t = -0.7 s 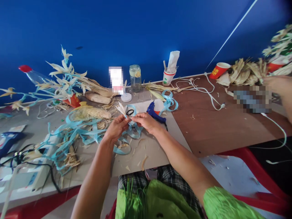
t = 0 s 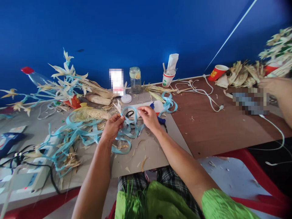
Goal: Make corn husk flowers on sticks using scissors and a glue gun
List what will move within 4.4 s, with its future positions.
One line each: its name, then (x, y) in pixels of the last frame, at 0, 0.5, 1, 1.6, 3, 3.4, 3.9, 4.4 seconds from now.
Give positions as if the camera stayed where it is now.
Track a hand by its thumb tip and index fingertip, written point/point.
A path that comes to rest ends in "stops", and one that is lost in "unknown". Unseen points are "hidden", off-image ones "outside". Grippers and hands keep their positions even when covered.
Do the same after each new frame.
corn husk flower on a stick: (119, 109) (119, 110) (116, 110) (116, 111) (134, 114) (135, 116) (135, 117) (131, 115)
long light blue ribbon: (130, 125) (129, 125) (130, 125) (131, 127) (137, 128) (137, 130) (137, 130) (137, 125)
left hand: (125, 117)/(124, 118) (125, 117)/(125, 119) (124, 118)/(124, 118) (124, 120)/(124, 120) (132, 121)/(133, 121) stops
right hand: (139, 111)/(137, 111) (132, 115)/(128, 118) (133, 118)/(131, 116) (133, 117)/(130, 115) (137, 112)/(137, 114) (138, 111)/(139, 116) (135, 113)/(138, 117) (145, 103)/(144, 106)

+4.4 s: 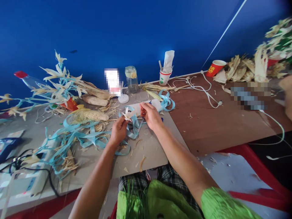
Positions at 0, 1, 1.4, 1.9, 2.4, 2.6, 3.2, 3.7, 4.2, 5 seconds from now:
corn husk flower on a stick: (127, 116) (131, 120) (133, 122) (136, 125) (123, 114) (123, 114) (123, 117) (121, 113) (124, 114) (125, 114)
long light blue ribbon: (134, 126) (134, 131) (135, 131) (134, 134) (132, 125) (128, 128) (129, 130) (128, 123) (128, 131) (129, 133)
left hand: (127, 121)/(130, 122) (129, 124)/(132, 126) (129, 125)/(132, 127) (129, 126)/(132, 130) (120, 119)/(123, 120) (119, 119)/(121, 119) (120, 120)/(122, 119) (117, 119)/(119, 117) (118, 120)/(121, 117) (122, 120)/(123, 119)
right hand: (141, 103)/(140, 106) (131, 115)/(133, 116) (132, 115)/(133, 117) (132, 120)/(132, 120) (136, 109)/(135, 117) (132, 111)/(130, 121) (128, 121)/(131, 123) (133, 110)/(134, 123) (130, 115)/(132, 120) (126, 122)/(129, 123)

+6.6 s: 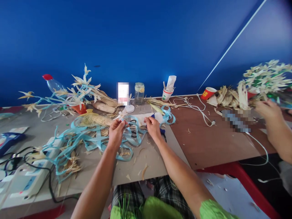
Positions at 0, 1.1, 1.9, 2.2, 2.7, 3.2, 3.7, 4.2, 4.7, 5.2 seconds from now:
corn husk flower on a stick: (121, 117) (117, 117) (116, 117) (119, 117) (119, 116) (119, 117) (116, 116) (117, 116) (115, 115) (114, 115)
long light blue ribbon: (134, 128) (129, 135) (128, 136) (128, 135) (131, 135) (132, 129) (130, 129) (128, 129) (126, 123) (128, 119)
black-handled scissors: (131, 127) (131, 127) (131, 127) (131, 127) (131, 127) (131, 127) (131, 127) (131, 127) (131, 132) (132, 131)
right hand: (145, 119)/(144, 122) (137, 128)/(135, 130) (136, 133)/(131, 133) (136, 131)/(135, 129) (138, 124)/(137, 125) (140, 118)/(138, 113) (132, 140)/(130, 143) (134, 136)/(133, 133) (131, 123)/(130, 124) (133, 122)/(130, 122)

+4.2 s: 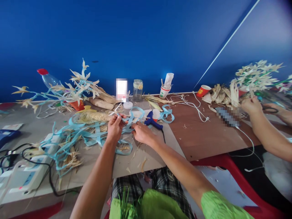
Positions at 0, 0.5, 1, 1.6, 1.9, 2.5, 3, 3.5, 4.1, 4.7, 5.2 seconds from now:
long light blue ribbon: (128, 125) (125, 118) (127, 115) (126, 114) (126, 113) (130, 124) (128, 122) (125, 120) (125, 121) (125, 120) (127, 118)
black-handled scissors: (132, 126) (131, 127) (131, 126) (127, 122) (126, 122) (143, 125) (143, 135) (141, 133) (145, 136) (137, 131) (136, 132)
right hand: (133, 131)/(132, 129) (130, 119)/(129, 120) (132, 118)/(129, 118) (129, 125)/(126, 122) (131, 124)/(128, 122) (148, 126)/(146, 125) (146, 135)/(146, 133) (148, 136)/(145, 132) (149, 138)/(144, 138) (139, 134)/(134, 134) (137, 135)/(133, 133)

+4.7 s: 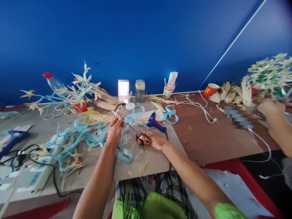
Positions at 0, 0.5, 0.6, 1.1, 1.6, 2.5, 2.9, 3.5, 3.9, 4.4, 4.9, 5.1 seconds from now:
long light blue ribbon: (126, 122) (128, 120) (129, 120) (129, 121) (129, 120) (131, 119) stops

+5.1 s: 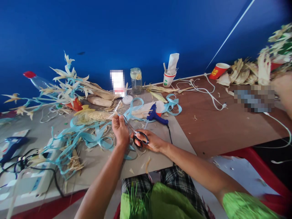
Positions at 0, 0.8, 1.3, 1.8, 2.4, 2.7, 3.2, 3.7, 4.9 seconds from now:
corn husk flower on a stick: (115, 112) (118, 112) (118, 112) (119, 113) (121, 113) (121, 112) (121, 113) (122, 114) (115, 110)
long light blue ribbon: (127, 114) (129, 114) (129, 113) (130, 113) (131, 113) (131, 113) (132, 112) (132, 113) (130, 120)
black-handled scissors: (136, 134) (138, 132) (138, 132) (139, 132) (140, 132) (140, 131) (139, 132) (140, 131) (144, 128)
left hand: (123, 115)/(122, 119) (125, 115)/(125, 121) (127, 115)/(126, 122) (127, 116)/(126, 121) (128, 117)/(127, 122) (128, 117)/(127, 121) (129, 117)/(127, 121) (130, 117)/(129, 123) (122, 114)/(119, 116)
right hand: (137, 134)/(132, 138) (141, 131)/(134, 136) (141, 131)/(134, 136) (141, 130)/(135, 135) (141, 130)/(137, 136) (142, 129)/(136, 135) (142, 129)/(136, 135) (142, 128)/(137, 133) (144, 132)/(145, 119)

